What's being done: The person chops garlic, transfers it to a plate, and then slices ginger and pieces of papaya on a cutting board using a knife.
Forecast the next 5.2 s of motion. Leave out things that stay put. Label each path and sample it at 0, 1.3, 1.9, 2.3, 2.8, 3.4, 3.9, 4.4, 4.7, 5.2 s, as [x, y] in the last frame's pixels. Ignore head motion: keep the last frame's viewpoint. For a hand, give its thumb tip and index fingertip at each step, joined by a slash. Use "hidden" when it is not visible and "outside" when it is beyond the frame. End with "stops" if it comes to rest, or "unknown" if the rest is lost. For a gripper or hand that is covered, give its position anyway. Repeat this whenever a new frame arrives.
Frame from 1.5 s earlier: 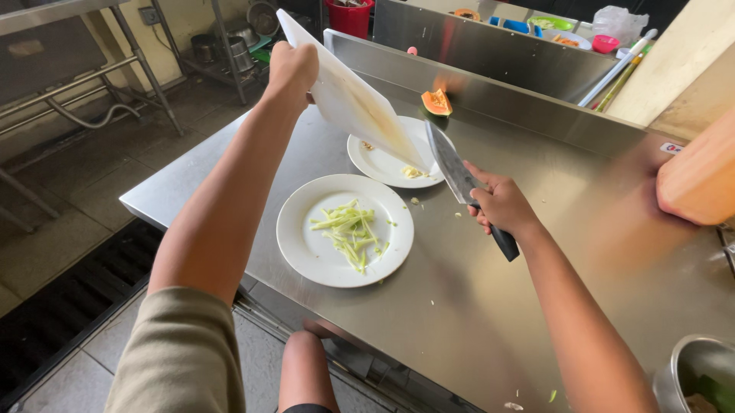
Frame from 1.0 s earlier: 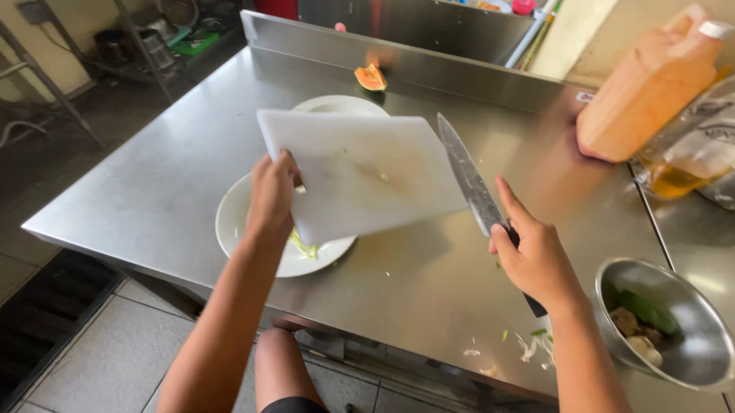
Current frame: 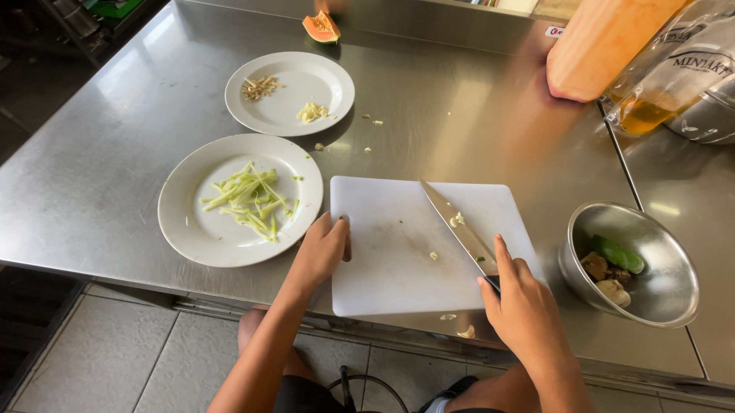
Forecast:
black-handled chef's knife: [469, 241] [340, 106] [347, 105] [357, 103] [370, 99] [425, 166] [438, 231] [445, 233] [404, 210] [404, 210]
left hand: [343, 223]/[345, 237] [306, 97]/[291, 96] [324, 80]/[330, 85] [321, 86]/[322, 86] [326, 97]/[317, 93] [322, 84]/[316, 87] [357, 167]/[353, 158] [297, 177]/[294, 168] [277, 183]/[275, 172] [335, 137]/[340, 136]
right hand: [480, 281]/[500, 236] [363, 115]/[362, 125] [362, 111]/[360, 120] [372, 105]/[369, 114] [388, 101]/[386, 111] [459, 194]/[459, 188] [464, 261]/[459, 244] [466, 271]/[468, 244] [435, 244]/[435, 230] [375, 147]/[368, 139]

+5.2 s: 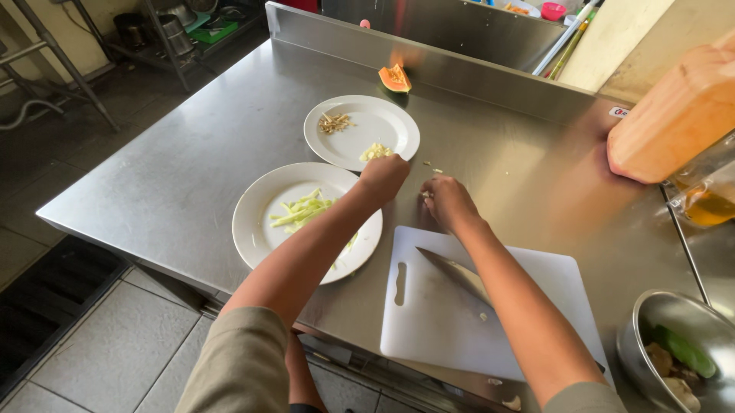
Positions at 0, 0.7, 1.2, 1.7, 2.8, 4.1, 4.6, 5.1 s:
black-handled chef's knife: [477, 287] [477, 287] [477, 287] [477, 287] [477, 287] [535, 317] [518, 350] [617, 387]
left hand: [390, 181]/[394, 180] [382, 145]/[387, 145] [368, 152]/[371, 149] [374, 155]/[369, 143] [381, 149]/[383, 143] [437, 361]/[438, 325] [437, 354]/[419, 282] [440, 353]/[416, 284]
right hand: [430, 197]/[424, 188] [411, 158]/[410, 155] [386, 167]/[388, 163] [383, 186]/[383, 182] [416, 147]/[417, 137] [549, 350]/[559, 339] [526, 398]/[524, 365] outside

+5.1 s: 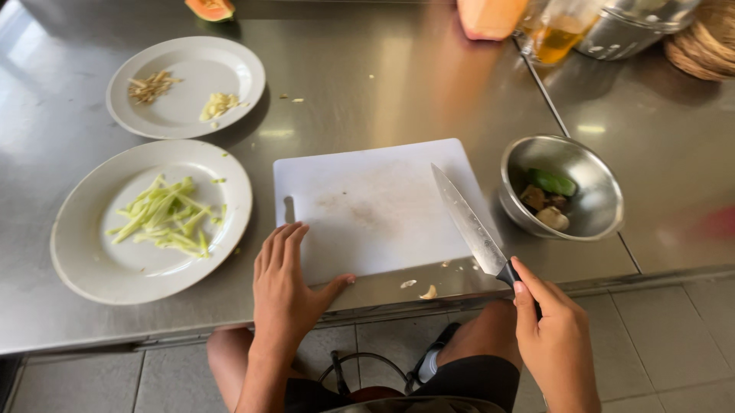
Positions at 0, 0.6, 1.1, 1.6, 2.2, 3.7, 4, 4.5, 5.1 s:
black-handled chef's knife: [482, 243] [561, 264] [593, 270] [597, 265] [536, 241] [436, 236] [437, 237] [428, 238] [423, 241]
knobby brown ginger root: [534, 198] [534, 198] hidden hidden [494, 148] [338, 218] [335, 220] [340, 223] [347, 220]
left hand: [352, 280]/[303, 227] [562, 209]/[576, 187] [570, 208]/[578, 216] [565, 196]/[570, 198] [500, 165]/[497, 137] [347, 216]/[334, 201] [342, 237]/[331, 194] [349, 246]/[333, 198] [335, 199]/[335, 207]
right hand: [517, 283]/[515, 260] [524, 313]/[526, 291] [529, 316]/[535, 297] [534, 313]/[540, 294] [512, 294]/[502, 281] [464, 295]/[465, 263] [458, 296]/[454, 274] [450, 298]/[447, 277] [449, 300]/[446, 278]

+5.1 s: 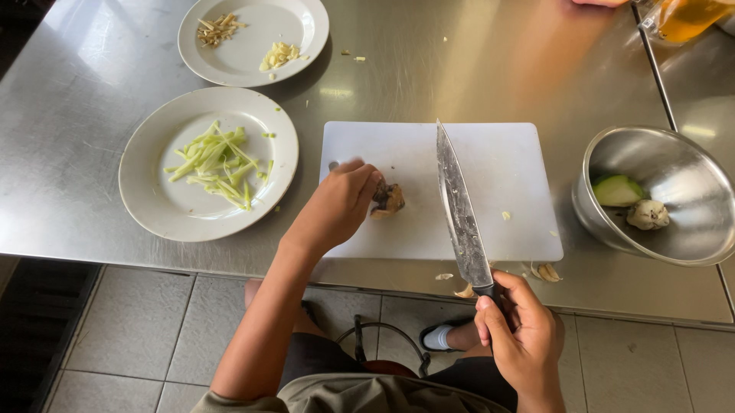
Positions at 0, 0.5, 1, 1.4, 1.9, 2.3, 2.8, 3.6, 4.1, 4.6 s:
black-handled chef's knife: [469, 239] [463, 241] [466, 240] [475, 237] [453, 239] [428, 237] [422, 240] [416, 225] [419, 224] [423, 220]
knobby brown ginger root: [386, 198] [389, 201] [389, 200] [370, 212] [371, 209] [382, 209] [378, 201] stops
left hand: [376, 175]/[375, 183] [394, 220]/[388, 180] [372, 212]/[379, 183] [399, 211]/[399, 178] [373, 230]/[369, 195] [381, 225]/[377, 182] [391, 223]/[382, 188] [378, 209]/[382, 188] [368, 215]/[382, 185] [367, 215]/[382, 181]
right hand: [482, 299]/[482, 276] [479, 298]/[479, 271] [480, 298]/[482, 271] [488, 298]/[491, 268] [473, 302]/[483, 255] [454, 298]/[449, 251] [451, 303]/[442, 252] [452, 294]/[438, 240] [455, 285]/[440, 237] [452, 279]/[443, 232]

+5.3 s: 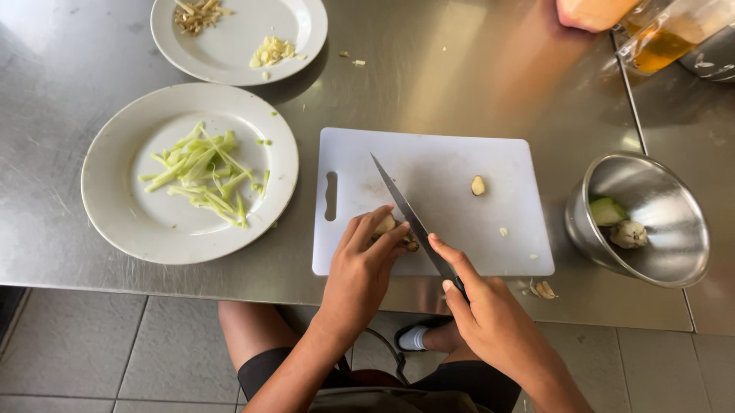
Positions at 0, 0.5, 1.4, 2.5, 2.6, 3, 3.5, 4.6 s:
black-handled chef's knife: [420, 233] [494, 257] [528, 312] [547, 300] [546, 298] [524, 290] [495, 275] [509, 274]
knobby brown ginger root: [394, 233] [389, 231] [616, 210] [596, 235] stops
small cut piece of ginger: [478, 185] [478, 185] [478, 185] [478, 185] [473, 196] [447, 216] [432, 220] hidden
left hand: [400, 251]/[406, 224] [393, 250]/[404, 223] [629, 231]/[656, 200] [468, 195]/[484, 179] [469, 199]/[473, 184] [448, 216]/[433, 212] [430, 225]/[417, 228] [436, 193]/[445, 190]
right hand: [444, 286]/[433, 234] [506, 324]/[508, 261] [532, 359]/[535, 302] [556, 365]/[562, 311] [554, 367]/[561, 310] [535, 359]/[542, 299] [511, 345]/[513, 286] [521, 342]/[527, 283]

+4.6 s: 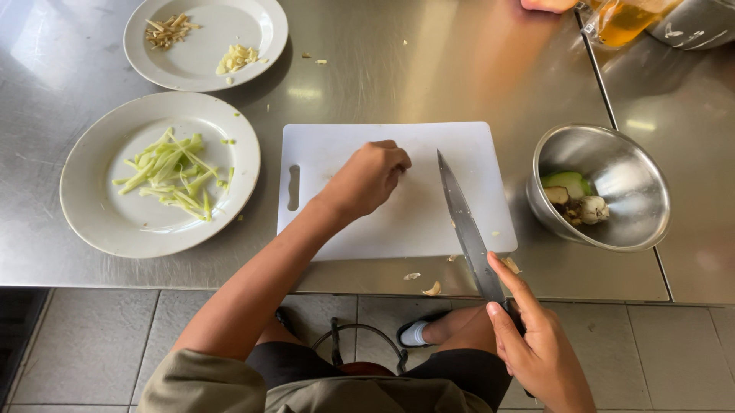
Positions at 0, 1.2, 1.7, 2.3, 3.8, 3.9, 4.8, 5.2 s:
black-handled chef's knife: [471, 241] [404, 228] [389, 200] [391, 198] [388, 193] [389, 198] [386, 200] [377, 180]
left hand: [399, 170]/[407, 166] [382, 217]/[380, 200] [376, 204]/[379, 190] [379, 200]/[378, 193] [375, 204]/[378, 189] [377, 200]/[379, 194] [374, 203]/[376, 195] [372, 206]/[375, 190]
right hand: [486, 306]/[490, 248] [430, 289]/[421, 224] [410, 271]/[402, 202] [415, 258]/[404, 194] [408, 256]/[401, 193] [414, 265]/[404, 197] [411, 267]/[398, 198] [402, 239]/[388, 178]

